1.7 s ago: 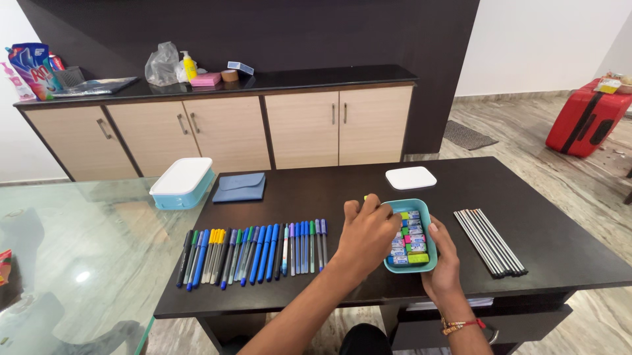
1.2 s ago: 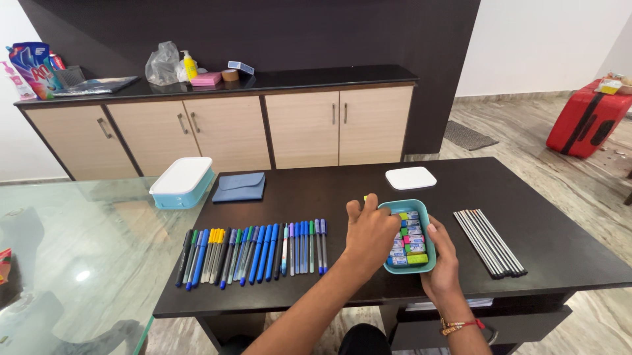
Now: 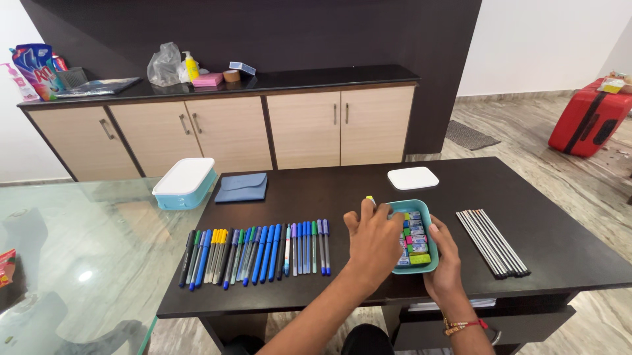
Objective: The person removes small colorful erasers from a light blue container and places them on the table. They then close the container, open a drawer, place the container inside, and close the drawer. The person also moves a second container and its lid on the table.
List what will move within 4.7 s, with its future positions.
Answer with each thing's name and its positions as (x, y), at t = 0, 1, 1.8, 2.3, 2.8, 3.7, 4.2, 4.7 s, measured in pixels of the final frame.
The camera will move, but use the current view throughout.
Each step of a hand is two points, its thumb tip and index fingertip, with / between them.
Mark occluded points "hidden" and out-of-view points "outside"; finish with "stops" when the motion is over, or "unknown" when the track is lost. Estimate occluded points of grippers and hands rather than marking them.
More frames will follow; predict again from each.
yellow eraser in paper sleeve: (370, 199) (370, 199) (370, 199) (370, 199) (370, 199) (359, 202) (355, 206) hidden
left hand: (387, 236)/(396, 226) (385, 234)/(398, 219) (335, 243)/(337, 226) (347, 226)/(349, 210) (360, 211)/(376, 192) (354, 208)/(357, 201) (360, 213)/(359, 201) (403, 224)/(401, 217)

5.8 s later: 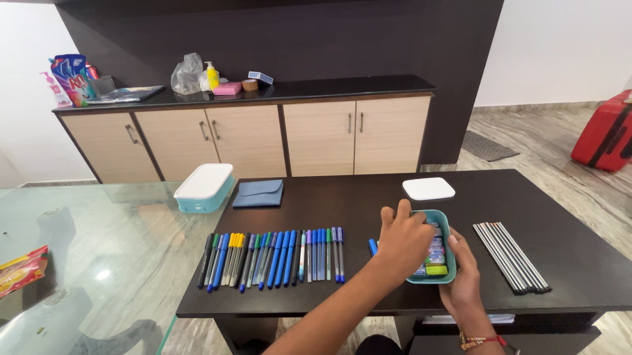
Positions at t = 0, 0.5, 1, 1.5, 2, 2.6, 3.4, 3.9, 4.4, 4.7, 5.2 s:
light blue container of erasers: (433, 248) (430, 246) (411, 237) (353, 245) (347, 245) (339, 239) (369, 215) (365, 213) stops
left hand: (420, 246)/(423, 241) (376, 245)/(382, 231) (344, 259)/(322, 220) (363, 291)/(310, 214) (359, 283)/(306, 213) (354, 271)/(294, 213) (334, 239)/(302, 194) (320, 218)/(301, 184) (324, 210)/(308, 178) (329, 201)/(316, 170) (356, 170)/(347, 156)
right hand: (457, 238)/(438, 227) (460, 239)/(442, 228) (435, 224)/(416, 223) (362, 218)/(343, 223) (349, 234)/(345, 218) (340, 257)/(351, 219) (373, 230)/(392, 189) (370, 219)/(378, 186) (379, 206)/(385, 175) (386, 193)/(388, 177) (399, 178)/(401, 168)

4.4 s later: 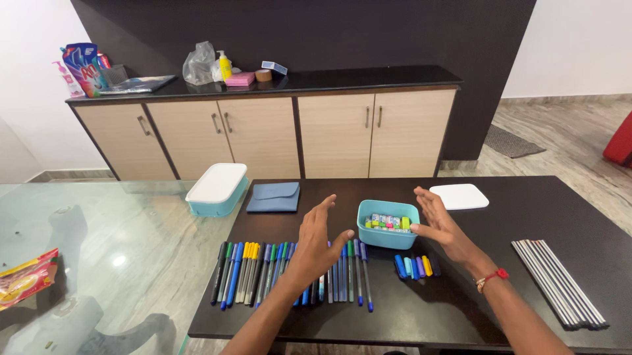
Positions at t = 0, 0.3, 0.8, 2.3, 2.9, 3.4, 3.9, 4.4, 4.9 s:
small white container lid: (459, 196) (459, 196) (459, 196) (452, 190) (426, 167) (392, 194) (389, 213) stops
left hand: (350, 234)/(333, 196) (356, 222)/(341, 186) (387, 187)/(375, 168) (434, 172)/(418, 165) (403, 149)/(399, 139) (358, 187)/(358, 180) (355, 208)/(357, 202) (354, 215)/(354, 206) (380, 203)/(366, 176)
right hand: (412, 228)/(418, 190) (421, 213)/(423, 194) (435, 195)/(437, 182) (473, 183)/(488, 170) (455, 165)/(459, 158) (423, 194)/(419, 181) (420, 216)/(412, 205) (418, 217)/(410, 205) (400, 199)/(406, 185)

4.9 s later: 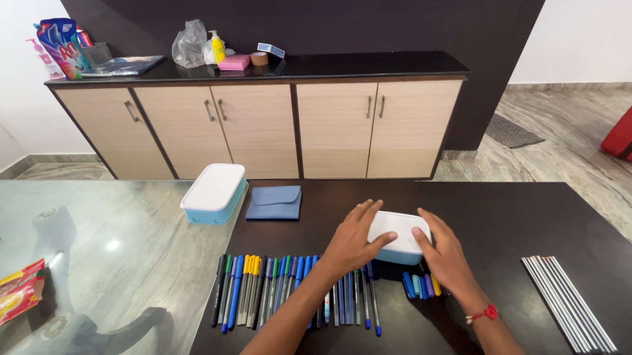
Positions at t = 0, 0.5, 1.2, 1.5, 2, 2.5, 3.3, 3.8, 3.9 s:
left hand: (395, 235)/(379, 201) (394, 236)/(382, 207) (372, 207)/(370, 208) (372, 206)/(370, 217) (371, 206)/(368, 226) (377, 212)/(371, 217) (402, 245)/(377, 205) (398, 259)/(379, 207) (397, 259)/(379, 207)
right hand: (416, 228)/(421, 210) (420, 229)/(418, 214) (429, 215)/(417, 216) (421, 215)/(410, 225) (420, 214)/(412, 215) (419, 233)/(416, 215) (437, 219)/(427, 215) (447, 257)/(451, 250) (447, 265)/(450, 259)

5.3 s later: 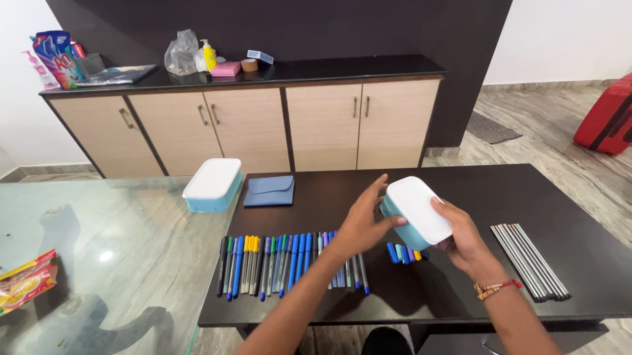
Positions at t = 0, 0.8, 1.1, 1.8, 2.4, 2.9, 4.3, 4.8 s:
light blue container of erasers: (412, 219) (427, 261) (434, 277) (488, 269) (473, 257) stops
small white container lid: (420, 209) (432, 253) (440, 269) (489, 257) (476, 244) stops
dark desk drawer with metal handle: (499, 340) (499, 340) (499, 340) (499, 340) (499, 340) (499, 340) (531, 354) outside
left hand: (408, 223)/(384, 174) (441, 315)/(400, 225) (449, 345)/(402, 239) (450, 336)/(415, 251) (446, 330)/(422, 263) outside/(505, 327) outside/(508, 348) outside
right hand: (436, 199)/(421, 201) (458, 243)/(435, 243) (463, 263)/(438, 255) (512, 258)/(506, 259) (507, 241)/(506, 237) (534, 314)/(535, 294) outside/(519, 344) outside

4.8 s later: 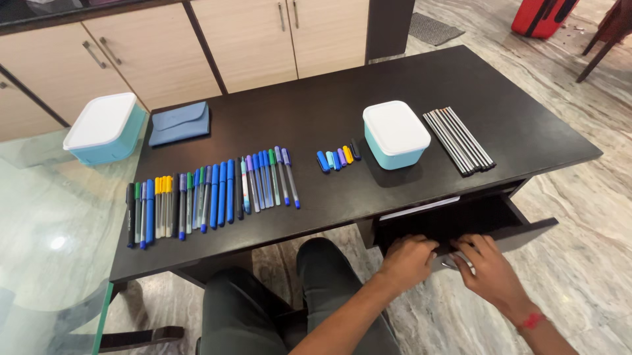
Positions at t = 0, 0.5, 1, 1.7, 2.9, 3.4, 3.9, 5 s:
light blue container of erasers: (394, 141) (394, 141) (394, 141) (394, 141) (392, 142) (394, 139) (396, 141) (453, 190)
small white container lid: (396, 127) (396, 127) (396, 127) (396, 127) (391, 127) (392, 127) (395, 131) (455, 185)
dark desk drawer with metal handle: (462, 237) (469, 259) (478, 274) (491, 277) (480, 269) stops
left hand: (434, 255)/(438, 245) (459, 308)/(450, 299) (475, 343)/(462, 336) (479, 344)/(476, 337) (397, 138)/(370, 109) (393, 143)/(372, 113) (386, 150)/(372, 112) (445, 189)/(419, 142)
right hand: (455, 260)/(454, 244) (474, 298)/(482, 289) (489, 322)/(499, 322) (490, 320)/(502, 320) (420, 128)/(411, 120) (420, 135)/(410, 128) (419, 135)/(422, 130) (489, 183)/(492, 177)

